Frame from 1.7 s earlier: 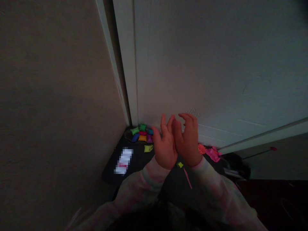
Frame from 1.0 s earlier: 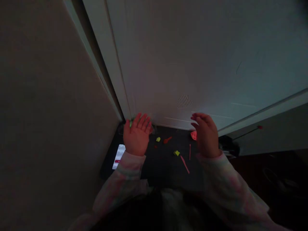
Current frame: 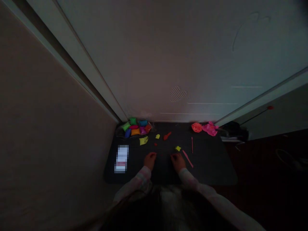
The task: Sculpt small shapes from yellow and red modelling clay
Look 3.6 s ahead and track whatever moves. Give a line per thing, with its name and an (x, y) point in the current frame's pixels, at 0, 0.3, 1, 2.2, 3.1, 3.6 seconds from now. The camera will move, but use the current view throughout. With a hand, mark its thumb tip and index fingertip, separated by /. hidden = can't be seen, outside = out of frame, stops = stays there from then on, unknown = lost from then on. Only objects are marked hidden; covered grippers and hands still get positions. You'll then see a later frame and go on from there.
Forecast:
thin red clay strip: hidden (170, 146) (172, 154) (176, 160) (174, 157) (166, 158)
left hand: (156, 154)/(158, 155) (163, 146)/(165, 145) (169, 148)/(169, 147) (175, 158)/(173, 157) (171, 157)/(171, 154) (163, 160)/(164, 159)
right hand: (171, 156)/(170, 157) (170, 149)/(168, 151) (177, 156)/(174, 152) (179, 168)/(180, 164) (176, 161)/(174, 159) (171, 161)/(169, 160)

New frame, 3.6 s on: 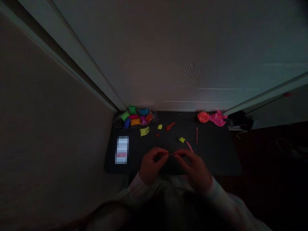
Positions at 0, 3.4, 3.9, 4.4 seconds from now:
right hand: (176, 158)/(174, 157) (171, 155)/(170, 155) (170, 152)/(169, 151) (161, 147)/(164, 146)

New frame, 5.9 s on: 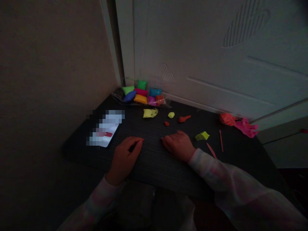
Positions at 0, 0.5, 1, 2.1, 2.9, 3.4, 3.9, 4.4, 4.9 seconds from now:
right hand: (161, 146)/(166, 149) (160, 151)/(163, 153) (159, 150)/(164, 152) (159, 148)/(163, 151) (158, 147)/(163, 149) (156, 150)/(162, 152) (155, 152)/(162, 154) (156, 148)/(162, 150) (155, 149)/(162, 151)

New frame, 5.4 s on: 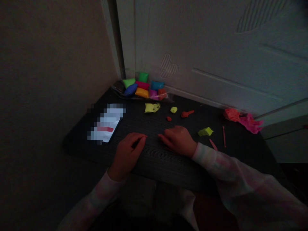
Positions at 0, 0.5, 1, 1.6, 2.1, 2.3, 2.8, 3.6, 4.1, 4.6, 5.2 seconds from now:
pink plastic clay knife: (213, 144) (220, 151) (217, 147) (223, 149) (189, 153) (188, 153) (188, 154) (182, 161) (180, 160) (180, 161) (224, 153)
thin red clay strip: hidden (176, 152) (179, 150) (184, 153) (182, 152) (182, 152) (184, 156) stops
left hand: (145, 139)/(147, 138) (169, 150)/(173, 146) (173, 150)/(173, 151) (180, 158)/(180, 154) (178, 156)/(182, 153) (177, 157)/(182, 154) (176, 155)/(181, 152) (173, 150)/(177, 149) (174, 152)/(178, 150) (174, 151)/(177, 150) (181, 166)/(175, 161)
right hand: (160, 137)/(167, 139) (221, 162)/(221, 156) (219, 153)/(217, 152) (222, 158)/(222, 156) (194, 169)/(188, 156) (194, 170)/(188, 157) (193, 168)/(187, 156) (189, 179)/(183, 165) (187, 176)/(181, 164) (186, 176)/(179, 162) (225, 163)/(221, 154)

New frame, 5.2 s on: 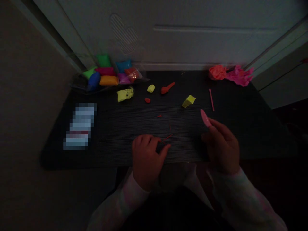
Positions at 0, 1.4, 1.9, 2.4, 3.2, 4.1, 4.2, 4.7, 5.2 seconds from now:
pink plastic clay knife: (206, 120) (248, 119) (237, 118) (230, 118) (214, 122) (202, 125) stops
left hand: (167, 146)/(161, 143) (167, 121)/(167, 123) (161, 118)/(162, 118) (148, 101)/(150, 96) (149, 100)/(148, 102) (151, 103)/(151, 100) stops
right hand: (210, 129)/(206, 121) (214, 127)/(208, 119) (215, 126)/(208, 119) (214, 126)/(207, 119) (204, 128)/(198, 121) (166, 138)/(164, 140) (167, 139)/(165, 140) (164, 140)/(166, 142) (207, 90)/(204, 89)

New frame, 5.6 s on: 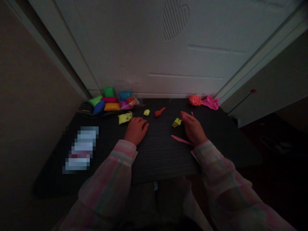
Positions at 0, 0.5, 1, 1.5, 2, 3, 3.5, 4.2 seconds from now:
left hand: (148, 124)/(148, 123) (148, 124)/(148, 123) (149, 126)/(147, 122) (144, 118)/(144, 122) (147, 123)/(148, 117) (148, 123)/(151, 121) (150, 127)/(150, 123) (149, 124)/(148, 123)
right hand: (183, 117)/(182, 116) (181, 118)/(180, 117) (181, 117)/(180, 117) (156, 135)/(153, 134) (156, 126)/(153, 124) (151, 124)/(148, 123) (149, 125)/(146, 125) (149, 126)/(149, 124)

